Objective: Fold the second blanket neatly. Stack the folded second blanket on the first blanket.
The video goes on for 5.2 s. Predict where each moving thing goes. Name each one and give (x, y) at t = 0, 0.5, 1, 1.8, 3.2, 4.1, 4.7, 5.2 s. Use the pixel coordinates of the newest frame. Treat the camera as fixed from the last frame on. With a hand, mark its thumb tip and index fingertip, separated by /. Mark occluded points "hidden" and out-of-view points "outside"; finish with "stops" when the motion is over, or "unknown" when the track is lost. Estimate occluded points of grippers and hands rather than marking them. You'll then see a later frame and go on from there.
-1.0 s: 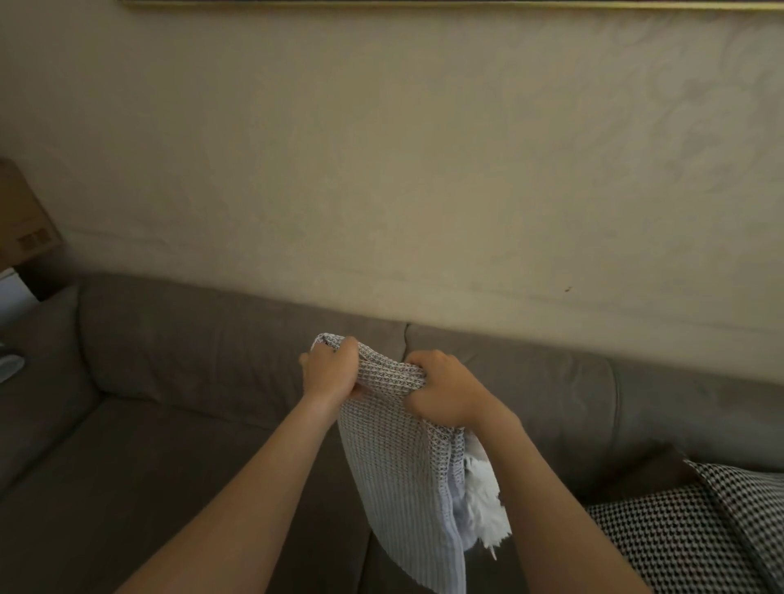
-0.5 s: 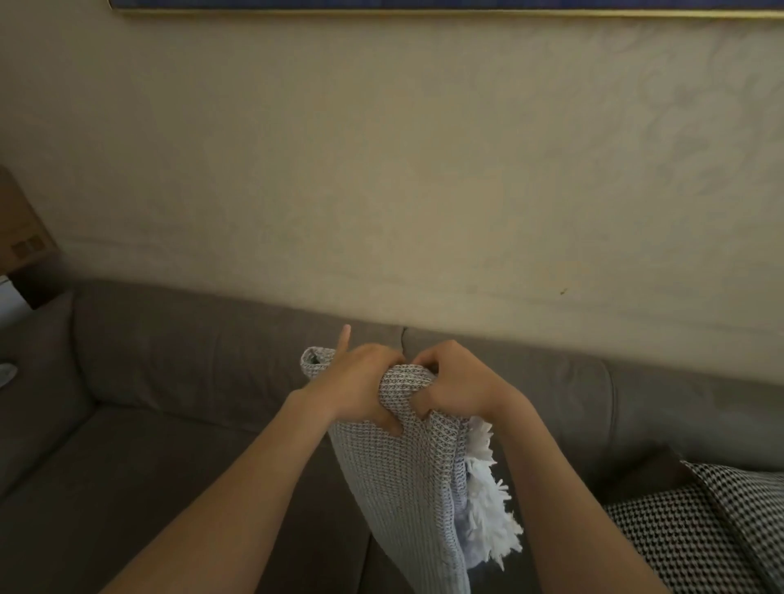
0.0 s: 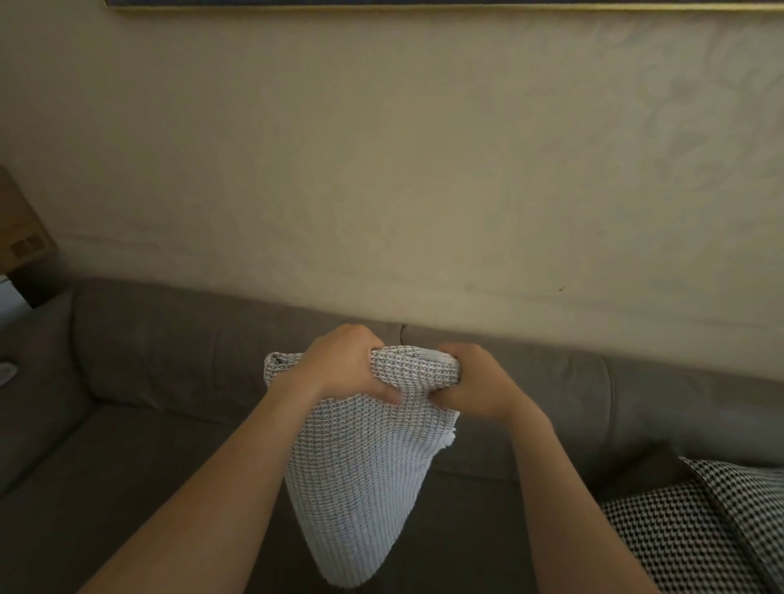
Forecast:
grey and white fringed blanket: (361, 453) (382, 446) (401, 431) (400, 432) (402, 423) (401, 407) (407, 432) (384, 429)
left hand: (406, 404)/(370, 380) (392, 373)/(383, 358) (419, 374)/(417, 341) (404, 306)/(370, 293) (340, 341)/(339, 327) (362, 384)/(351, 358) (420, 408)/(413, 349) (397, 404)/(397, 362)
right hand: (435, 401)/(429, 381) (424, 350)/(420, 346) (412, 346)/(415, 336) (414, 399)/(408, 383) (484, 367)/(493, 364) (450, 406)/(458, 391) (407, 370)/(426, 334) (431, 446)/(422, 380)

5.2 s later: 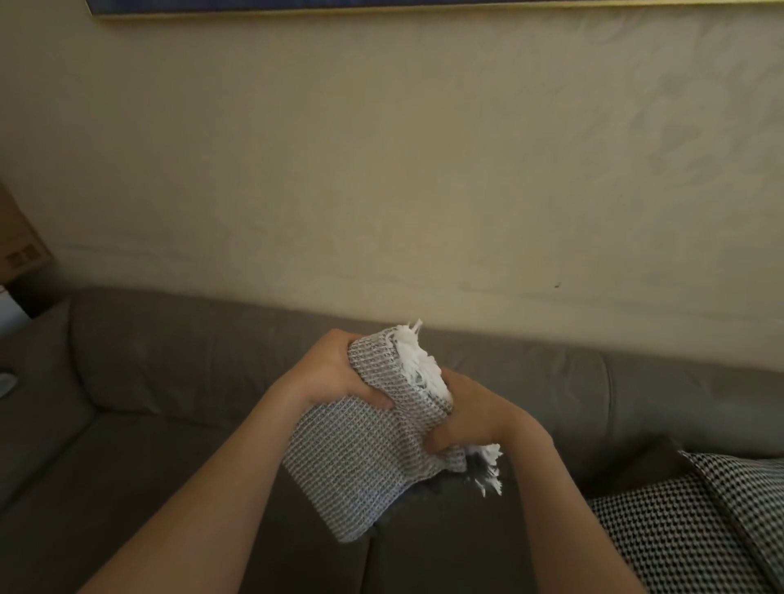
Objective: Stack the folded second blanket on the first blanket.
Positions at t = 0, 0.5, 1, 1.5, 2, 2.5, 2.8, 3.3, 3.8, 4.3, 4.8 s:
grey and white fringed blanket: (377, 435) (323, 434) (122, 426) (89, 390) (109, 353) (71, 348) outside outside outside outside outside
left hand: (389, 409)/(390, 367) (324, 369)/(304, 361) (145, 337)/(174, 361) (100, 346)/(113, 363) (63, 317)/(83, 318) (19, 319)/(43, 321) outside outside outside outside outside
right hand: (424, 451)/(416, 384) (332, 408)/(348, 384) (110, 396)/(129, 380) (74, 367)/(67, 368) (191, 323)/(183, 343) (132, 316)/(149, 337) (51, 308)/(92, 333) outside outside outside outside

